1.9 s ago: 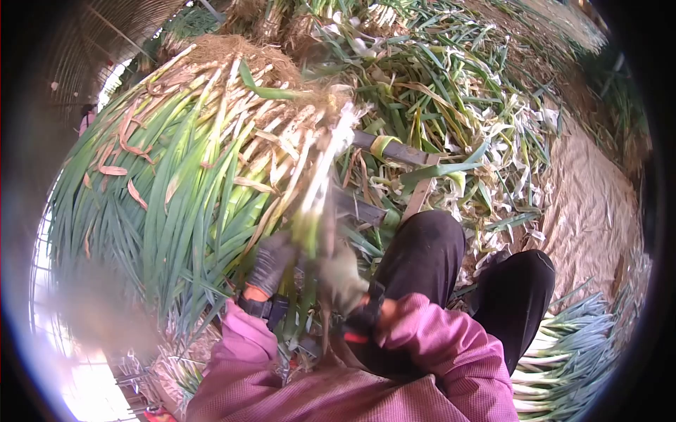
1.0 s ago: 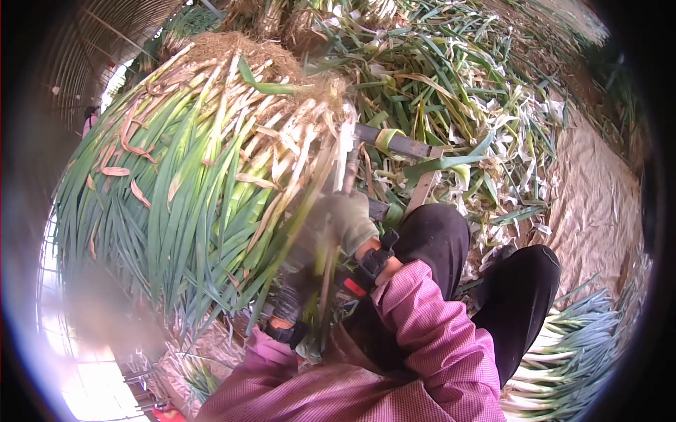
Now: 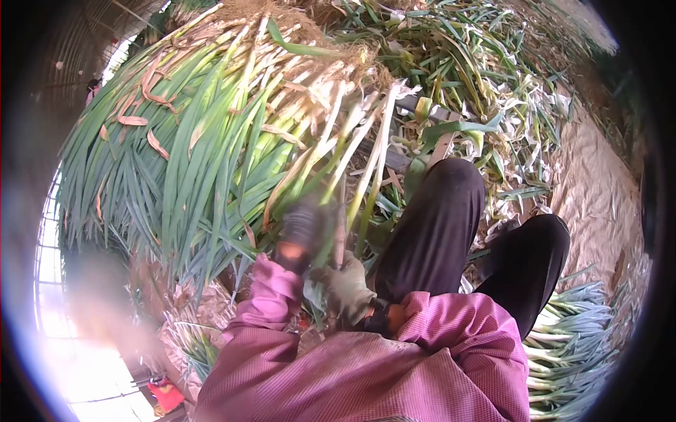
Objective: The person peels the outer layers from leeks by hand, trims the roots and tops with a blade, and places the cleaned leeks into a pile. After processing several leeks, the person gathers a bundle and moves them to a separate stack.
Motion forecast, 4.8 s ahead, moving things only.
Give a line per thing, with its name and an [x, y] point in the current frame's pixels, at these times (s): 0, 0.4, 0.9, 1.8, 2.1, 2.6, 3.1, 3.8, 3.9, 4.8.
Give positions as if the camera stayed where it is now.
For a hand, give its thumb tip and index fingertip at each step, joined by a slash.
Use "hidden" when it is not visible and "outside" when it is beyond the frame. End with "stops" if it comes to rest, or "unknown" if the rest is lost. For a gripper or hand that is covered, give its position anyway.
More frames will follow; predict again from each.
long wooden-handled knife: [339, 248] [350, 211] [370, 157] [390, 205] [333, 226] [331, 227] [340, 206] [343, 216] [355, 210] [357, 239]
bunch of thin leeks: [346, 198] [347, 195] [351, 194] [381, 191] [375, 198] stops
slender leek: [308, 167] [308, 167] [308, 167] [308, 167] [308, 167] [315, 163] [327, 195] [334, 174] [356, 156] [359, 160]
left hand: [327, 208]/[326, 192] [328, 215]/[326, 207] [333, 212]/[330, 192] [374, 225]/[372, 208] [313, 183]/[300, 173] [312, 172]/[308, 169] [321, 232]/[319, 220] [324, 209]/[327, 200] [351, 181]/[354, 178] [356, 172]/[350, 163]
right hand: [313, 268]/[325, 261] [333, 206]/[339, 199] [350, 151]/[358, 148] [359, 215]/[366, 208] [307, 244]/[312, 230] [313, 245]/[319, 236] [319, 222]/[326, 215] [320, 235]/[331, 221] [330, 234]/[339, 215] [328, 261]/[338, 256]

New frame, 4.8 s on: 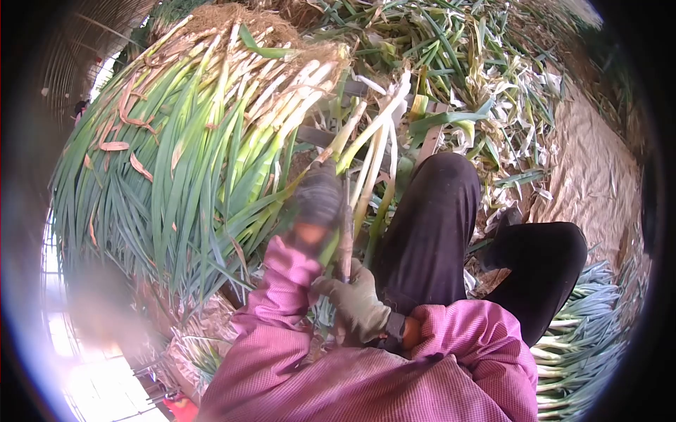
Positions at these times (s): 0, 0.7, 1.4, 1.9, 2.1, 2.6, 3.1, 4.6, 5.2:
long wooden-handled knife: [344, 251] [368, 210] [355, 245] [360, 235] [369, 220] [371, 202] [314, 241] [338, 213] [333, 212]
bunch of thin leeks: [361, 209] [359, 186] [356, 187] [352, 186] [348, 204] [339, 214] [358, 209] stops
leek with tan outer skin: [313, 169] [313, 169] [313, 169] [313, 169] [313, 169] [313, 169] [283, 186] [319, 211] [309, 216]
left hand: [341, 178]/[334, 168] [367, 190]/[366, 183] [351, 185]/[343, 179] [346, 199]/[338, 179] [347, 229]/[342, 209] [330, 242]/[335, 236] [279, 215]/[270, 202] [310, 247]/[299, 230] [302, 256]/[306, 246]
right hand: [316, 278]/[326, 270] [342, 223]/[348, 216] [323, 269]/[333, 259] [329, 263]/[335, 252] [340, 235]/[347, 228] [347, 211]/[353, 200] [296, 268]/[303, 258] [314, 226]/[322, 223] [311, 225]/[317, 225]

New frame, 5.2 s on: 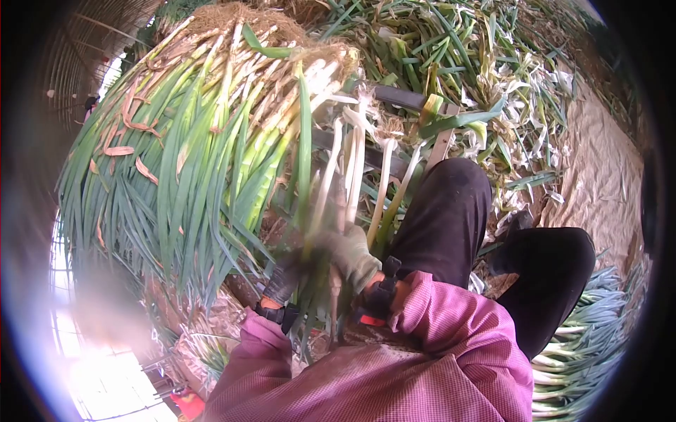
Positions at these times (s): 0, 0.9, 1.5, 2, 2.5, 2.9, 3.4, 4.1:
long wooden-handled knife: [339, 219] [307, 242] [322, 253] [315, 243] [342, 231] [342, 224] [350, 223] [354, 203]
thick white-stemmed leek: hidden [261, 148] [293, 183] [325, 170] [323, 165] [327, 164] [340, 172] [326, 192]
left hand: [308, 261]/[313, 251] [268, 177]/[261, 170] [275, 194]/[271, 186] [294, 158]/[294, 153] [300, 186]/[306, 179] [311, 178]/[298, 169] [319, 201]/[312, 174] [315, 213]/[311, 194]
right hand: [316, 233]/[322, 232] [297, 264]/[301, 254] [312, 279]/[319, 275] [303, 264]/[310, 260] [317, 256]/[326, 248] [316, 258]/[323, 243] [324, 244]/[333, 235] [326, 217]/[330, 211]

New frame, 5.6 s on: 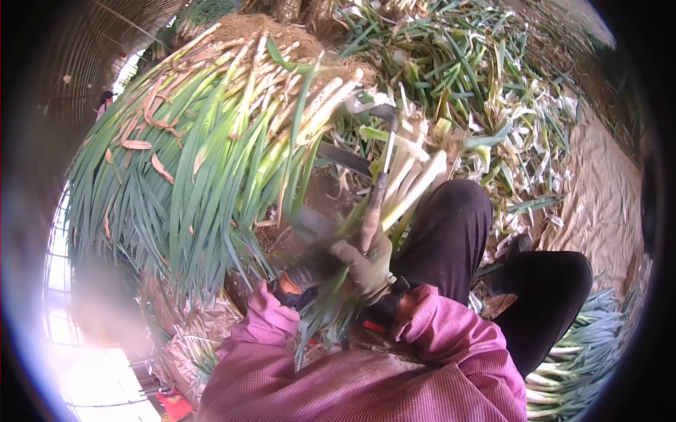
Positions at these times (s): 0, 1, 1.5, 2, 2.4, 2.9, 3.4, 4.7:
long wooden-handled knife: [371, 224] [348, 231] [352, 240] [353, 215] [357, 216] [361, 214] [325, 247] [347, 216]
thick white-stemmed leek: [375, 230] [390, 218] stops
yellow-green leek: hidden [315, 215] [325, 189] [331, 182] [332, 203] [328, 212] [347, 221] [347, 221]
leek with loose pale skin: hidden hidden [284, 155] [284, 155] [284, 155] [284, 155] [308, 191] [318, 220]
left hand: [342, 252]/[342, 237] [305, 229]/[299, 214] [319, 203]/[305, 201] [334, 193]/[325, 179] [330, 236]/[317, 221] [319, 250]/[311, 238] [296, 191]/[290, 196] [307, 261]/[294, 243]
right hand: [340, 246]/[348, 221] [326, 246]/[326, 239] [329, 257]/[334, 254] [328, 228]/[330, 227] [334, 223]/[335, 221] [339, 215]/[339, 212] [308, 269]/[311, 262] [328, 229]/[331, 232]

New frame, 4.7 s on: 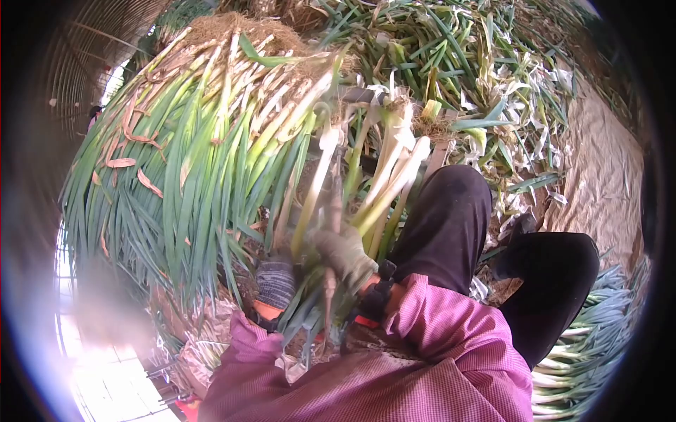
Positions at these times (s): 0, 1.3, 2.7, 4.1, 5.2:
thick white-stemmed leek: hidden [250, 151] [294, 186] [303, 215] [292, 221]
left hand: [301, 263]/[286, 246] [280, 226]/[282, 212] [296, 197]/[285, 184] [299, 249]/[290, 228] [293, 243]/[293, 231]
right hand: [315, 232]/[320, 234] [311, 236]/[313, 232] [304, 253]/[307, 248] [315, 232]/[322, 231] [310, 231]/[315, 233]

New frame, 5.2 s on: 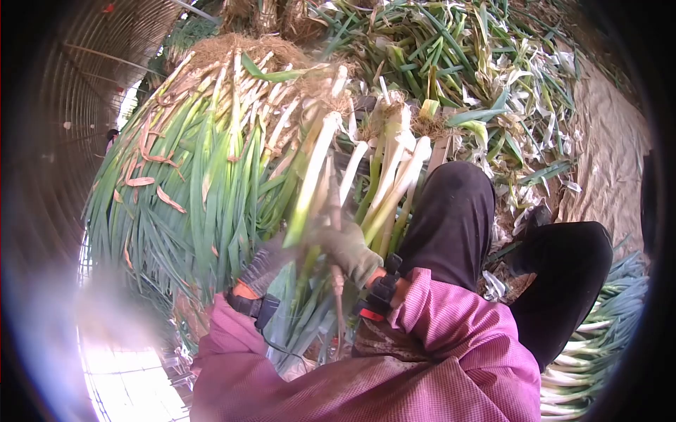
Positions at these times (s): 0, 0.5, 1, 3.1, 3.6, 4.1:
long wooden-handled knife: [335, 213] [354, 218] [349, 228] [316, 253] [313, 232] [316, 234]
thick white-stemmed leek: [296, 227] [327, 244] [319, 248] [298, 274] [299, 261] hidden
long pale green leek: [293, 177] [293, 177] [293, 177] [293, 177] [301, 160] [305, 172]
left hand: [301, 248]/[302, 237] [328, 286]/[309, 252] [330, 297]/[312, 265] [340, 270]/[340, 262] [298, 179]/[292, 173] [303, 189]/[297, 186]
right hand: [314, 235]/[320, 237] [330, 231]/[332, 229] [327, 248]/[331, 241] [290, 225]/[297, 234] [298, 235]/[305, 237] [299, 231]/[307, 235]

